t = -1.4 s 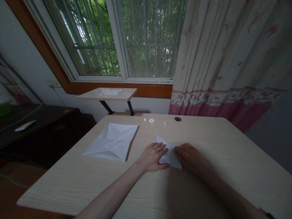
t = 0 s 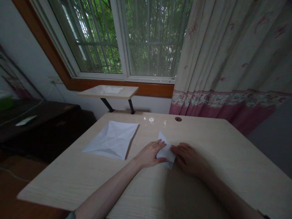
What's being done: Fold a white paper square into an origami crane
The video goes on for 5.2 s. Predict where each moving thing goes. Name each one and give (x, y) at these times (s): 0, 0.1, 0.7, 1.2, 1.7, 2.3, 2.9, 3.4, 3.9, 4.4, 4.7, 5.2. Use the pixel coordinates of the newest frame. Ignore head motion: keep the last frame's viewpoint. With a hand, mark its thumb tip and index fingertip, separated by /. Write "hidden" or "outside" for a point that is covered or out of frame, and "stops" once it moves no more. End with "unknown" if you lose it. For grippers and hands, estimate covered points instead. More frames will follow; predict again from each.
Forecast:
left hand: (167, 162)/(168, 145) (166, 159)/(167, 144) (168, 166)/(167, 140) (168, 165)/(168, 149) (169, 166)/(169, 143) (168, 165)/(170, 142) (168, 166)/(170, 140) (169, 169)/(168, 140) (166, 158)/(167, 141) (167, 162)/(167, 142) (168, 165)/(167, 142) (166, 160)/(167, 142)
right hand: (178, 157)/(170, 150) (178, 156)/(170, 150) (178, 152)/(171, 150) (178, 151)/(174, 151) (178, 150)/(174, 148) (180, 148)/(177, 146) (180, 148)/(176, 146) (178, 149)/(176, 149) (177, 150)/(175, 149) (177, 151)/(173, 149) (179, 157)/(175, 149) (174, 157)/(174, 149)

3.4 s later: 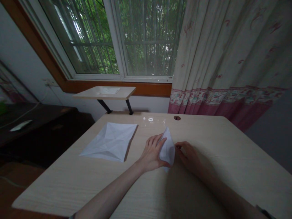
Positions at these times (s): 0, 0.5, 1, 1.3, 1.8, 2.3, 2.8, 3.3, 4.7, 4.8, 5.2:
left hand: (169, 168)/(167, 139) (166, 157)/(166, 141) (167, 161)/(166, 141) (168, 165)/(167, 142) (166, 160)/(166, 141) (161, 154)/(160, 136) (164, 149)/(159, 135) (158, 140)/(159, 142) (162, 150)/(164, 146) (161, 150)/(164, 146) (162, 150)/(161, 137)
right hand: (178, 149)/(176, 148) (177, 149)/(174, 148) (177, 151)/(173, 148) (179, 156)/(175, 148) (174, 157)/(173, 149) (174, 157)/(170, 148) (173, 157)/(167, 148) (175, 155)/(168, 147) (175, 154)/(167, 148) stops

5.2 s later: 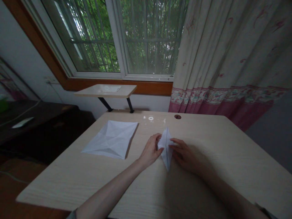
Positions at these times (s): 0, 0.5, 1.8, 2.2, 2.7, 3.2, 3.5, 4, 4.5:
left hand: (162, 149)/(161, 136) (162, 146)/(162, 139) (158, 153)/(165, 148) (161, 154)/(165, 149) (162, 150)/(167, 148) (165, 154)/(169, 146) (167, 160)/(170, 146) (166, 162)/(169, 145) (165, 157)/(168, 145)
right hand: (175, 152)/(168, 148) (176, 154)/(168, 148) (178, 152)/(170, 149) (173, 154)/(168, 151) (173, 154)/(167, 149) (173, 153)/(167, 149) (172, 156)/(168, 149) (171, 163)/(168, 148) (171, 169)/(167, 148)

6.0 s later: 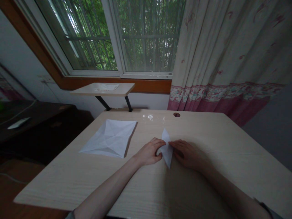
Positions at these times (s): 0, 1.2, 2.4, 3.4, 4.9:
left hand: (160, 155)/(168, 145) (159, 147)/(165, 140) (162, 150)/(166, 148) (169, 163)/(168, 153) (158, 153)/(163, 152)
right hand: (176, 152)/(167, 145) (176, 147)/(170, 140) (174, 149)/(168, 142) (179, 148)/(170, 145) (175, 151)/(170, 151)

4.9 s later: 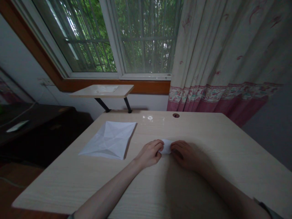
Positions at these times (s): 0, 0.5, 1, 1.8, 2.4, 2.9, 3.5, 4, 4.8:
left hand: (157, 154)/(163, 153) (165, 152)/(165, 152) (166, 151)/(165, 152) (166, 151)/(166, 150) (166, 152)/(166, 150) (164, 154)/(166, 150) (167, 157)/(165, 150) (164, 152)/(166, 149) (160, 147)/(164, 147)

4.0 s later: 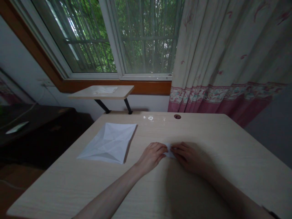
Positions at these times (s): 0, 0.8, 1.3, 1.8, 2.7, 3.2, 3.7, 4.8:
left hand: (165, 155)/(168, 152) (161, 150)/(165, 150) (166, 158)/(166, 149) (168, 165)/(167, 151) (162, 158)/(170, 153) (159, 154)/(168, 151) (164, 159)/(168, 155) (166, 155)/(168, 152)
right hand: (177, 155)/(169, 152) (177, 157)/(170, 156) (177, 159)/(170, 158) (178, 158)/(172, 158) (177, 154)/(169, 148) (175, 156)/(168, 149) (175, 159)/(169, 155) (175, 154)/(172, 153)

